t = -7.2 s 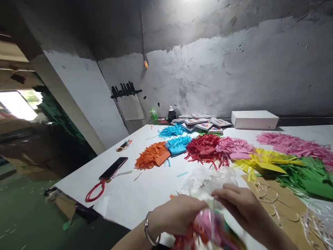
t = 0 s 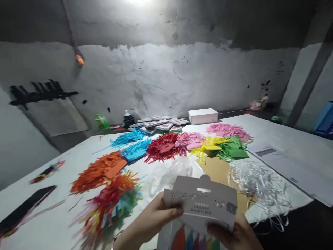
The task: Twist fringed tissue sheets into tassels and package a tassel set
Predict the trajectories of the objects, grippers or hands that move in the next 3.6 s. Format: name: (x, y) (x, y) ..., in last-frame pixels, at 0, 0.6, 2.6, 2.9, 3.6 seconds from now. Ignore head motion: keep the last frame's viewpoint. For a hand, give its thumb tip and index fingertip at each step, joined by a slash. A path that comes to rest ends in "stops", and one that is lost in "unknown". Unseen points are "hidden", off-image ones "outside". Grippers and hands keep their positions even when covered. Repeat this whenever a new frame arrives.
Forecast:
white tassel bunting package: (198, 221) (174, 220) (186, 221) (130, 226) outside
left hand: (185, 211)/(191, 201) (172, 217)/(181, 206) (172, 231)/(171, 197) unknown

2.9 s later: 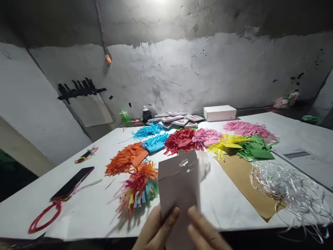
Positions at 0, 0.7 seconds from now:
white tassel bunting package: (179, 201) (198, 229)
right hand: (195, 232)/(192, 216) (207, 213)/(203, 204)

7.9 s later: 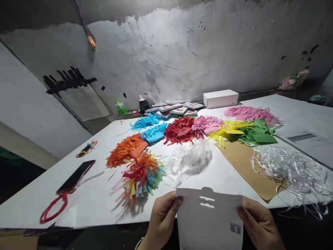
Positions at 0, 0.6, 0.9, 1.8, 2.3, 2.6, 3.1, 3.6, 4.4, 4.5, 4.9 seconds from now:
white tassel bunting package: (210, 226) (209, 228) (208, 225) (202, 234) (201, 237) (202, 237) (201, 237) (203, 236) stops
left hand: (181, 199)/(188, 201) (178, 202)/(186, 199) (179, 201)/(185, 200) (176, 216)/(192, 218) (188, 204)/(197, 195) (193, 207)/(196, 189) (193, 207)/(195, 187) (194, 202)/(195, 184) (196, 200)/(198, 184) stops
right hand: (239, 209)/(226, 209) (238, 213)/(231, 221) (236, 206)/(229, 210) (231, 211)/(217, 213) (209, 199)/(205, 196) (208, 200)/(199, 197) (208, 198)/(193, 191) (211, 195)/(193, 187) (212, 196)/(211, 198) (211, 195)/(211, 199) (211, 191)/(209, 196)

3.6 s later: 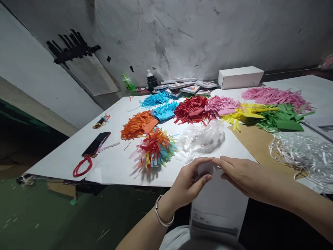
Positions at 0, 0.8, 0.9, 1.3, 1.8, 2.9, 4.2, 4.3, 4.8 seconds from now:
multicolored tissue tassel bundle: (155, 149) (155, 149) (155, 149) (155, 149) (155, 149) (155, 149) (155, 149) (155, 149) (168, 144)
white tassel bunting package: (219, 205) (220, 206) (220, 206) (218, 205) (222, 206) (221, 200) (147, 178) (141, 178) (141, 168)
left hand: (211, 176)/(212, 160) (212, 174)/(215, 161) (211, 174)/(214, 161) (208, 174)/(214, 160) (210, 174)/(213, 160) (204, 168)/(208, 170) (72, 169)/(81, 169) (67, 175)/(73, 174) (90, 164)/(82, 163)
right hand: (226, 172)/(209, 163) (228, 173)/(228, 175) (227, 172)/(227, 175) (226, 169)/(223, 173) (225, 178)/(234, 177) (245, 173)/(235, 181) (176, 157)/(172, 143) (161, 152)/(156, 139) (163, 151)/(154, 147)

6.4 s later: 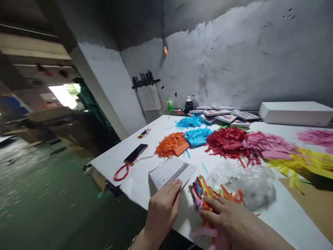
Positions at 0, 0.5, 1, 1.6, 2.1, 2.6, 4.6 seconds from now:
multicolored tissue tassel bundle: (216, 208) (215, 192) stops
white tassel bunting package: (171, 174) (184, 169) (184, 169) (184, 169) (184, 169) (184, 169) (179, 180)
tan sticker sheet: (312, 208) (312, 208) outside outside outside outside hidden
right hand: (210, 227)/(197, 208) outside/(317, 229) outside outside outside outside (179, 152)/(183, 156)

